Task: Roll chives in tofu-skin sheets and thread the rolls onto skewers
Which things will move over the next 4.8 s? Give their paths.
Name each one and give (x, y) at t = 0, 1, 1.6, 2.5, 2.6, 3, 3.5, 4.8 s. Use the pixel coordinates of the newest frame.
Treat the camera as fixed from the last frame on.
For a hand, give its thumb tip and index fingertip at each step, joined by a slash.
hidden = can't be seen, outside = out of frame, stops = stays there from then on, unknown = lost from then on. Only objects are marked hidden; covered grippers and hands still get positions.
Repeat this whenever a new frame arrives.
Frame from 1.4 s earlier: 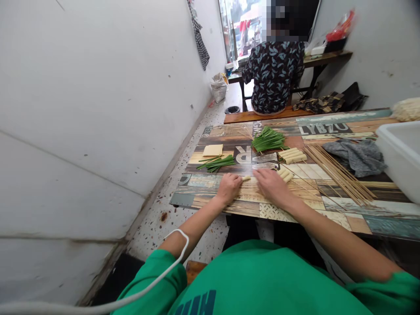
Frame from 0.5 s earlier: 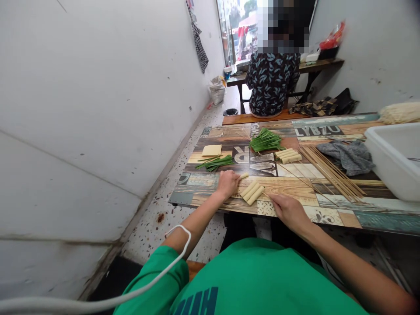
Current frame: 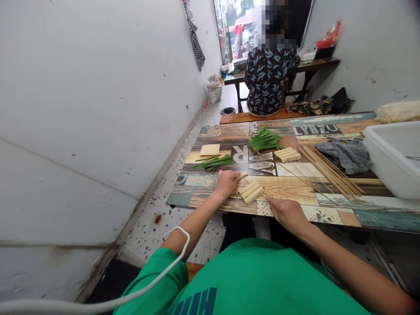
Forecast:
skewer of tofu-skin rolls: (251, 192) (250, 192) (248, 189) (244, 182) stops
bamboo skewer: hidden hidden hidden (289, 170) (288, 171) (277, 188) (262, 206) (258, 206)
left hand: (239, 177)/(240, 177) (239, 176)/(240, 180) (238, 177)/(240, 180) (246, 187)/(240, 174) (246, 188)/(239, 173) (244, 192)/(237, 180) stops
right hand: (271, 204)/(265, 198) (269, 204)/(263, 196) (266, 199)/(261, 194) (294, 180)/(294, 182) (301, 179)/(299, 181) (285, 191)/(285, 191) (275, 223)/(268, 215) (273, 226)/(264, 216)

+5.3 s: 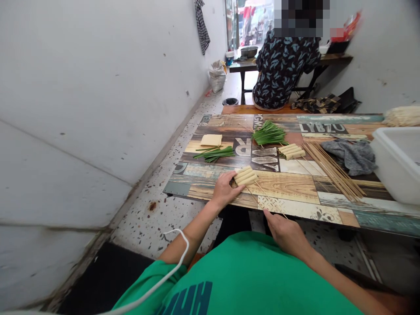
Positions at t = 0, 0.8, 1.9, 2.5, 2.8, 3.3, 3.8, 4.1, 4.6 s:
skewer of tofu-skin rolls: (245, 178) (248, 178) (246, 175) (247, 175) (247, 175) (247, 176) (247, 176) (247, 173) (303, 125)
bamboo skewer: (257, 199) (256, 200) (253, 195) (251, 193) (250, 191) (250, 190) (248, 186) (247, 182) hidden
left hand: (243, 185)/(239, 174) (243, 185)/(240, 177) (242, 183)/(241, 177) (242, 182)/(241, 176) (242, 182)/(241, 176) (242, 182)/(241, 176) (242, 182)/(241, 176) (243, 183)/(241, 177) (231, 176)/(231, 169)
right hand: (271, 222)/(262, 211) (268, 217)/(260, 207) (262, 210)/(255, 203) (259, 205)/(252, 199) (258, 203)/(252, 196) (257, 200)/(252, 197) (253, 195)/(248, 193) (251, 190)/(248, 188) (274, 184)/(275, 187)

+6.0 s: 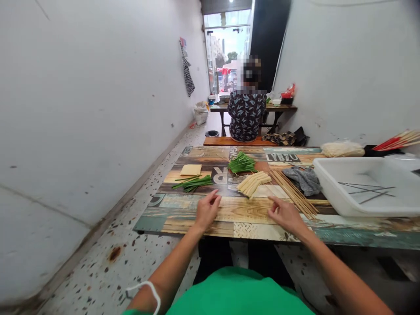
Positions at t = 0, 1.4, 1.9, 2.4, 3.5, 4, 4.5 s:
tofu-skin sheet: (191, 170) (191, 170) (191, 170) (189, 169) (218, 207) (226, 204) (224, 205)
left hand: (221, 196)/(221, 191) (211, 203)/(215, 199) (212, 203)/(215, 199) (212, 202)/(216, 199) (201, 200)/(205, 195) (233, 224)/(230, 205) (200, 197)/(200, 184)

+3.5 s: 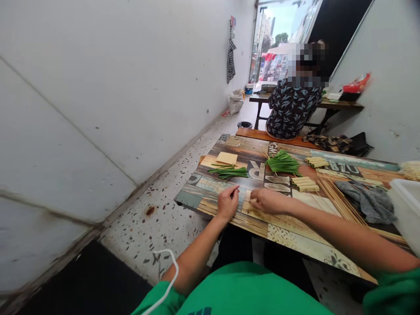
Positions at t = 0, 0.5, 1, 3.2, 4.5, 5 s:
small bunch of chives: hidden (228, 170) (227, 169) (254, 165) (248, 176) (260, 188)
left hand: (237, 191)/(241, 187) (268, 226)/(266, 205) (238, 188)/(239, 175) (254, 168)/(248, 173) (253, 170)/(255, 170) (261, 192)/(259, 185)
right hand: (257, 191)/(255, 195) (238, 173)/(238, 172) (237, 171)/(237, 172) unknown

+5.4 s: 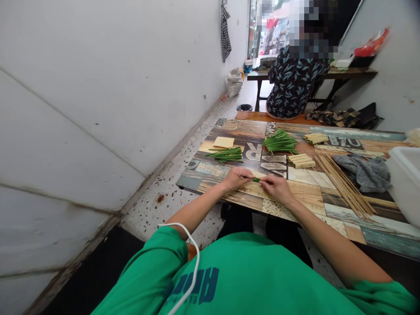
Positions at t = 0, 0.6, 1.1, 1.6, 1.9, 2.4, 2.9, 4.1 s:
left hand: (254, 180)/(255, 179) (253, 186)/(253, 189) (254, 190)/(254, 187) (253, 185)/(255, 184) (251, 186)/(254, 188) (255, 189)/(254, 189) (256, 188)/(251, 189) (254, 186)/(254, 185)

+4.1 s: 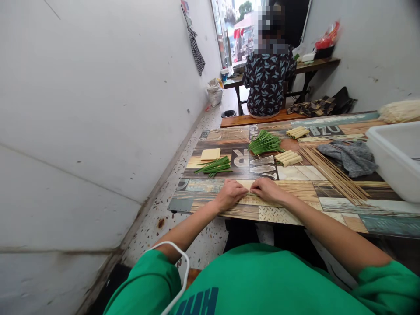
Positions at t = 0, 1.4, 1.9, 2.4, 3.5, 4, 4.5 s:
tofu-skin sheet: (247, 186) (250, 182) (253, 184) (253, 184) (254, 183) (253, 182) (260, 182)
bamboo skewer: hidden hidden hidden hidden (264, 196) (259, 191) (266, 187)
left hand: (247, 194)/(248, 193) (250, 188)/(250, 189) (252, 186)/(251, 185) (252, 185)/(250, 187) (253, 184)/(251, 188) (253, 184)/(251, 188) (257, 183)/(255, 187)
right hand: (251, 190)/(251, 194) (252, 185)/(255, 188) (289, 165)/(289, 169) unknown

